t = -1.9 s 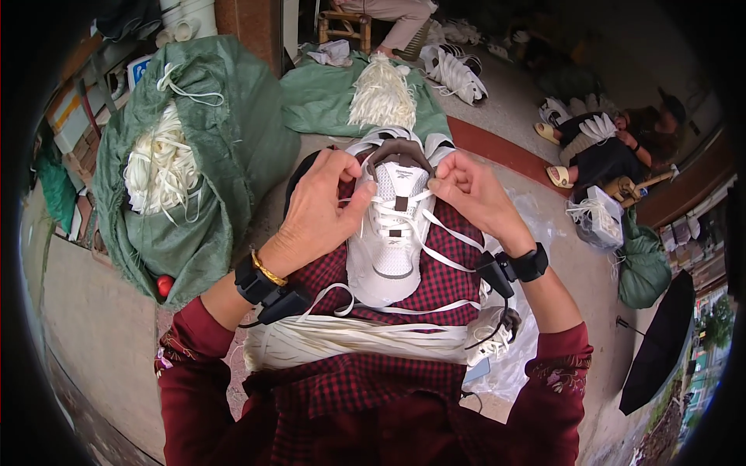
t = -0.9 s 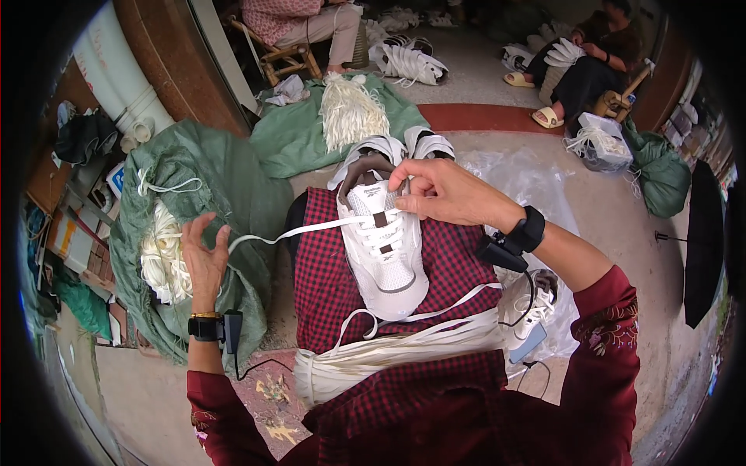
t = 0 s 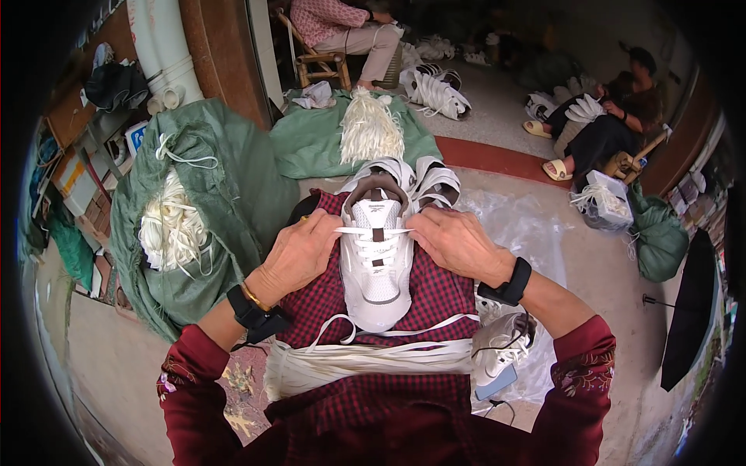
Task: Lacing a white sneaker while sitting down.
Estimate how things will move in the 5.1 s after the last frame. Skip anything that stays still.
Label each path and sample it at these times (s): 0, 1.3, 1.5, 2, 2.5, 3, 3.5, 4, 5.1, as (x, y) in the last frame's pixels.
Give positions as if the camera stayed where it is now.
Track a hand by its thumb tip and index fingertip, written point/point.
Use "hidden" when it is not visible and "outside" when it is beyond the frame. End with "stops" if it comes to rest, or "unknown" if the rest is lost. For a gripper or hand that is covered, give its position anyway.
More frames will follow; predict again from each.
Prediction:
flat white shoelace: (377, 233) (413, 250) (395, 237) (377, 239) stops
left hand: (331, 234)/(336, 227) (127, 256)/(126, 240) (200, 208)/(203, 188) (336, 221)/(340, 209) (338, 229)/(340, 219) (342, 233)/(343, 222) (350, 235)/(353, 218) (340, 225)/(347, 223) (362, 221)/(357, 220)
right hand: (422, 234)/(422, 226) (597, 229)/(601, 217) (508, 205)/(505, 198) (418, 220)/(419, 218) (418, 229)/(423, 221) (409, 227)/(411, 219) (404, 230)/(410, 207) (411, 232)/(400, 220) (383, 168)/(382, 182)

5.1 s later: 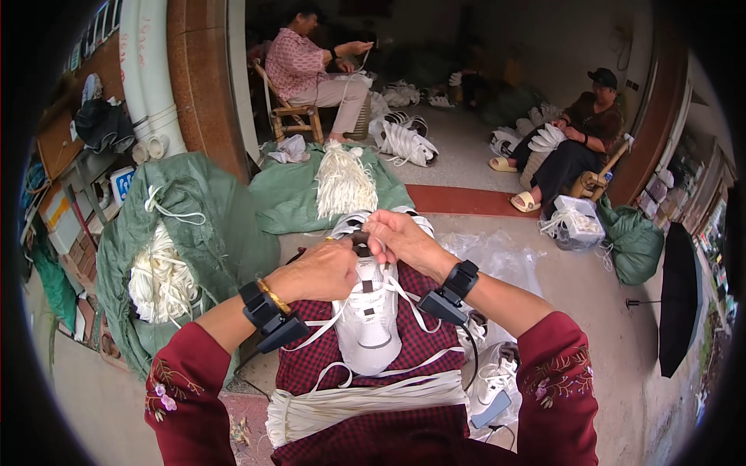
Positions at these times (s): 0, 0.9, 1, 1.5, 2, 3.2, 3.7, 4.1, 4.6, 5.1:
flat white shoelace: (367, 291) (360, 288) (359, 289) (356, 288) (361, 289) (369, 280) (370, 285) (373, 283) (360, 277) (360, 282)
left hand: (349, 275)/(344, 274) (338, 238)/(345, 253) (336, 237)/(343, 253) (319, 227)/(335, 253) (343, 265)/(348, 257) (352, 252)/(349, 234) (368, 246)/(371, 241) (372, 249)/(376, 244) (224, 254)/(229, 251) (303, 287)/(307, 263)
right hand: (365, 224)/(364, 238) (352, 230)/(343, 235) (353, 231)/(342, 235) (354, 232)/(346, 239) (352, 237)/(347, 245) (316, 192)/(315, 197) (384, 229)/(375, 224) (380, 246)/(370, 245) (497, 220)/(492, 219) (412, 264)/(402, 252)

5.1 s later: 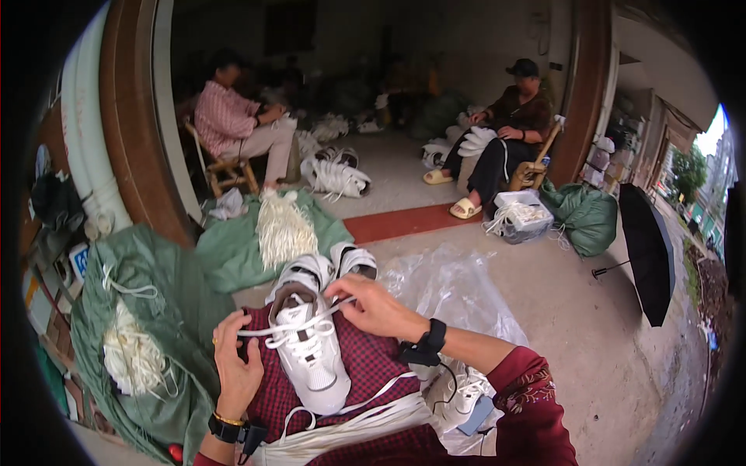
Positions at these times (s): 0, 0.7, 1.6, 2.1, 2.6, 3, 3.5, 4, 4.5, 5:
left hand: (251, 344)/(249, 321) (264, 329)/(260, 326) (264, 335)/(260, 330) (265, 336)/(261, 332) (234, 340)/(237, 332) (192, 348)/(195, 344) (188, 354)/(189, 339) (274, 312)/(284, 305) (301, 317)/(305, 313) (300, 318)/(305, 313)
right hand: (345, 304)/(333, 294) (295, 324)/(302, 319) (321, 314)/(325, 309) (338, 312)/(343, 303) (358, 293)/(355, 285) (397, 269)/(392, 264) (418, 261)/(415, 253) (331, 307)/(331, 306) (328, 313)/(329, 309) (314, 318)/(311, 307)

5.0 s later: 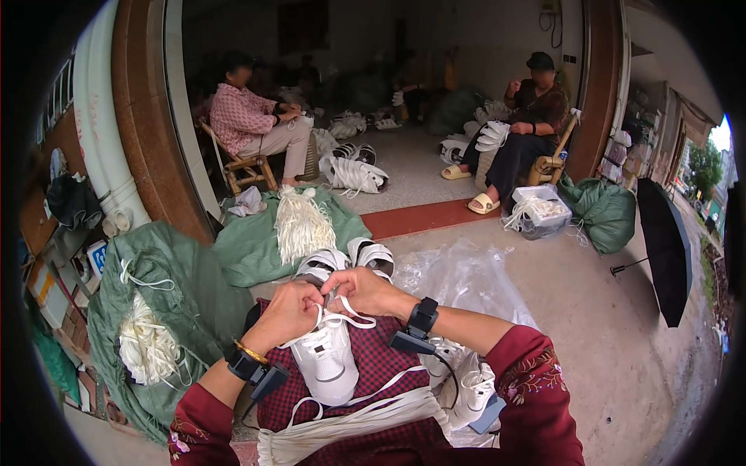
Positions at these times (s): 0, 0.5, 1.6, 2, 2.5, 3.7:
white sneaker upper with brown collar: (323, 352) (319, 345) (326, 350) (327, 352) (326, 348) (330, 381)
flat white shoelace: (323, 325) (310, 321) (314, 328) (314, 329) (310, 327) (318, 369)
white unlaced sneaker upper: (371, 256) (371, 256) (371, 256) (371, 256) (371, 256) (348, 304)
left hand: (313, 309)/(318, 305) (245, 301)/(248, 299) (285, 320)/(286, 315) (286, 320)/(284, 315) (285, 318)/(283, 306) (263, 331)/(263, 318)
right hand: (326, 310)/(324, 299) (329, 300)/(323, 296) (307, 307)/(296, 296) (303, 316)/(289, 298) (303, 315)/(291, 298) (315, 266)/(317, 271)

